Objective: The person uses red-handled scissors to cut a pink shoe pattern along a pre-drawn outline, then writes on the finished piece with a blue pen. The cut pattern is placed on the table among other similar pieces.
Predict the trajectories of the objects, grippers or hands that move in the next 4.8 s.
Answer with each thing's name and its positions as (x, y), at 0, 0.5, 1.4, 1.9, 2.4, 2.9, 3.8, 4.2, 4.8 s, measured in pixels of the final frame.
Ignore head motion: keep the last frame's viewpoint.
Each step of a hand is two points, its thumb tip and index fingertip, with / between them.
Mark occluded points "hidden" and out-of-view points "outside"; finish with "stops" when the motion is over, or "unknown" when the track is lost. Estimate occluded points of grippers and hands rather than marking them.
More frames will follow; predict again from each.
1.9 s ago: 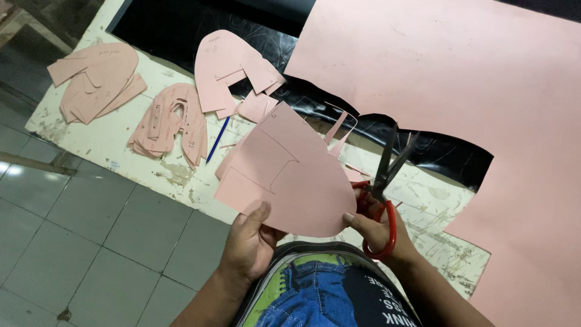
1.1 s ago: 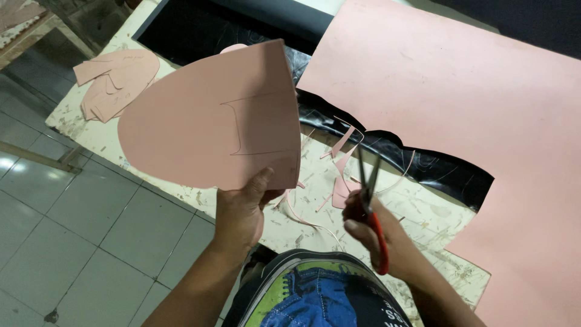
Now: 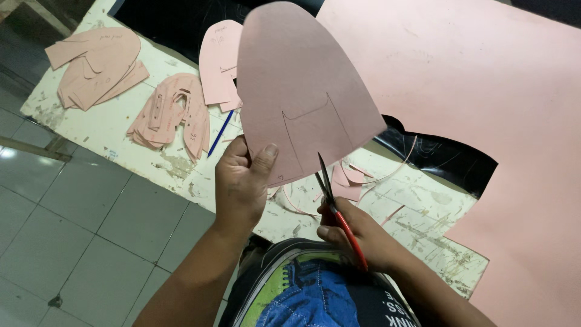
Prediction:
red-handled scissors: (334, 209) (331, 209) (331, 209) (332, 210) (334, 214) (347, 219) (359, 230) (352, 226) (364, 242)
pink shoe pattern piece: (304, 95) (314, 99) (314, 101) (314, 105) (315, 126) (318, 147) (311, 156) (301, 169) (304, 191)
left hand: (273, 149)/(274, 148) (285, 155)/(288, 154) (280, 156)/(285, 155) (278, 158)/(279, 148) (283, 171)/(283, 160) (283, 177)/(285, 163) (255, 181)/(256, 156) (244, 195)/(241, 163) (246, 202)/(250, 177)
right hand: (321, 230)/(322, 215) (319, 230)/(321, 216) (316, 230)/(319, 213) (319, 229)/(328, 233) (322, 233)/(331, 236) (331, 239)/(323, 229) (340, 221)/(340, 235) (335, 234)/(341, 238) (342, 235)/(339, 238)

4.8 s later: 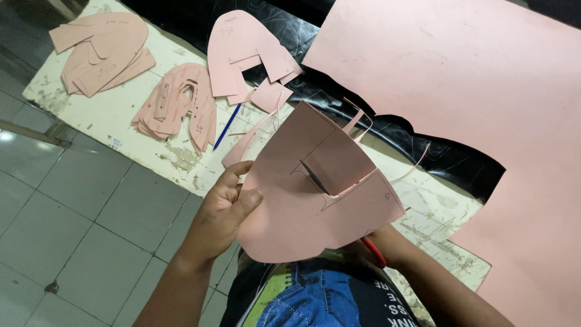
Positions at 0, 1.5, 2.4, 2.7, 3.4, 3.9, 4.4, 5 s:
red-handled scissors: (367, 243) (318, 165) (313, 170) (320, 176) (412, 203) (433, 199) (359, 215) (352, 211)
pink shoe pattern piece: (310, 189) (351, 194) (357, 195) (360, 209) (346, 178) (351, 207) (295, 85) (336, 91)
left hand: (252, 198)/(256, 172) (280, 171)/(279, 154) (285, 168)/(287, 163) (291, 177)/(294, 173) (281, 184)/(271, 163) (292, 209)/(304, 215) (288, 151)/(288, 146) (316, 157)/(315, 150)
right hand: (345, 235)/(341, 237) (340, 221)/(339, 219) (341, 231)/(343, 225) (341, 236)/(343, 230) (369, 207)/(370, 199) (405, 226)/(385, 205) (348, 236)/(349, 218) (340, 229)/(343, 215)

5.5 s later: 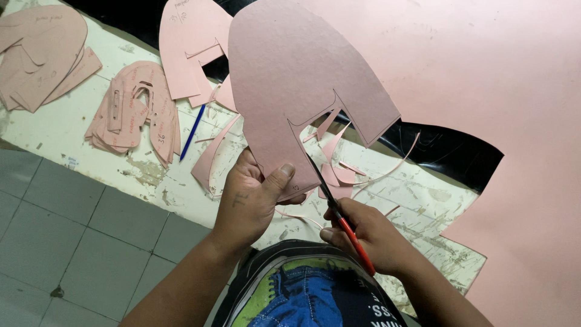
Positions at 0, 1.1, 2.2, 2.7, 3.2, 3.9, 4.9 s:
pink shoe pattern piece: (302, 89) (303, 92) (304, 111) (305, 123) (305, 126) (306, 140) (310, 147)
left hand: (289, 165)/(288, 153) (286, 169)/(290, 155) (284, 174)/(286, 157) (285, 173)/(287, 157) (283, 176)/(287, 161) stops
right hand: (323, 235)/(329, 221) (325, 230)/(341, 233) (319, 232)/(332, 234) (316, 232)/(314, 217) (320, 232)/(317, 224) (320, 234)/(318, 221) (320, 233)/(314, 219)

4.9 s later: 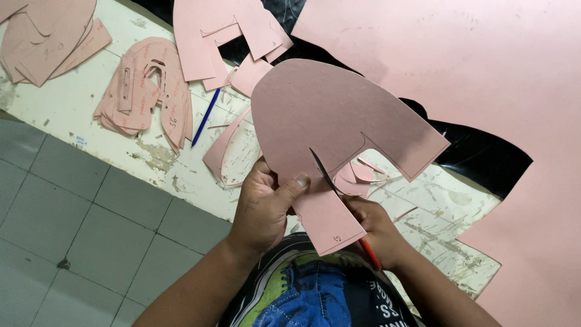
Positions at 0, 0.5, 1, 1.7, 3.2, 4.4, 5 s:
red-handled scissors: (350, 213) (356, 212) (354, 219) (348, 222) (349, 200) (351, 193) (359, 202)
pink shoe pattern piece: (332, 141) (327, 148) (316, 146) (313, 148) (317, 164) (323, 173) (333, 183)
left hand: (303, 174)/(305, 159) (289, 174)/(289, 155) (299, 189)/(310, 184) (297, 192)/(305, 182) (290, 199)/(304, 197) (295, 205)/(304, 198) (266, 185)/(272, 161)
right hand: (333, 230)/(326, 214) (340, 226)/(329, 227) (334, 226)/(329, 218) (328, 224)/(330, 227) (339, 229)/(339, 227) (342, 213)/(344, 200) (346, 221)/(346, 197)

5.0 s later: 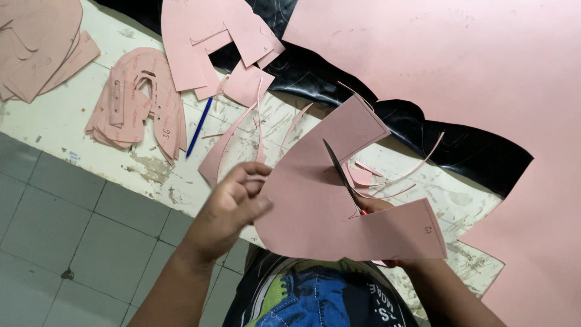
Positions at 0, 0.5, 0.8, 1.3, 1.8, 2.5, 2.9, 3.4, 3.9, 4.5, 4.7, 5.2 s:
red-handled scissors: (359, 205) (398, 191) (421, 148) (417, 167) (394, 185) (356, 206) (353, 203) (354, 204) (355, 202) (355, 201) (356, 201) (352, 212)
pink shoe pattern piece: (331, 186) (257, 170) (296, 177) (307, 122) (279, 99) (291, 107) (288, 107) (288, 106) (287, 106) (287, 106) (286, 106) (273, 127)
left hand: (262, 195)/(268, 169) (201, 149)/(200, 132) (213, 130)/(242, 117) (266, 157)/(289, 141) (240, 140)/(266, 131) (252, 147)/(279, 140) (249, 149)/(275, 144) (251, 152)/(272, 132) (251, 155)/(270, 129) (252, 155)/(269, 130) (251, 154)/(272, 131) (244, 139)/(245, 116)
right hand: (346, 224)/(345, 200) (382, 208)/(377, 190) (385, 166)/(377, 159) (378, 188)/(363, 167) (370, 201)/(363, 181) (340, 228)/(342, 211) (336, 226)/(340, 211) (339, 225)/(344, 212) (342, 224)/(347, 217) (342, 222)/(351, 225) (341, 221)/(352, 227) (341, 231)/(353, 241)

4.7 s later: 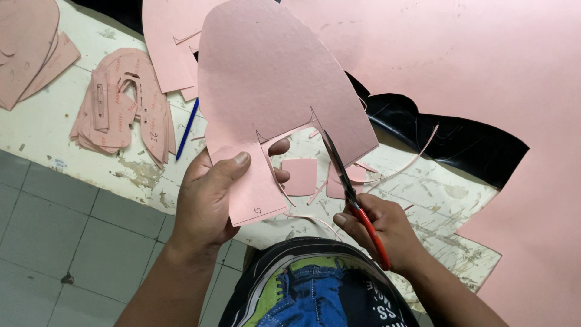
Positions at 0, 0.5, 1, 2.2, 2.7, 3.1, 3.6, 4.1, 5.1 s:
red-handled scissors: (352, 198) (348, 209) (347, 211) (349, 216) (350, 217) (351, 218) (344, 214) (343, 217) (341, 218)
pink shoe pattern piece: (276, 105) (263, 127) (278, 147) (278, 150) (280, 156) (281, 157) (270, 140) (288, 170) (288, 172)
left hand: (242, 156)/(262, 131) (233, 142)/(235, 117) (250, 161)/(252, 136) (250, 162)/(252, 135) (253, 170)/(254, 141) (254, 170)/(256, 138) (247, 162)/(245, 136) (264, 180)/(267, 150) (259, 180)/(265, 152)
right hand: (337, 218)/(349, 223) (338, 229)/(351, 238) (336, 230)/(342, 231) (339, 236)/(351, 244) (335, 237)/(349, 242) (335, 237)/(348, 242) (339, 242)/(338, 239) (339, 247)/(339, 239) (333, 242)/(340, 240)

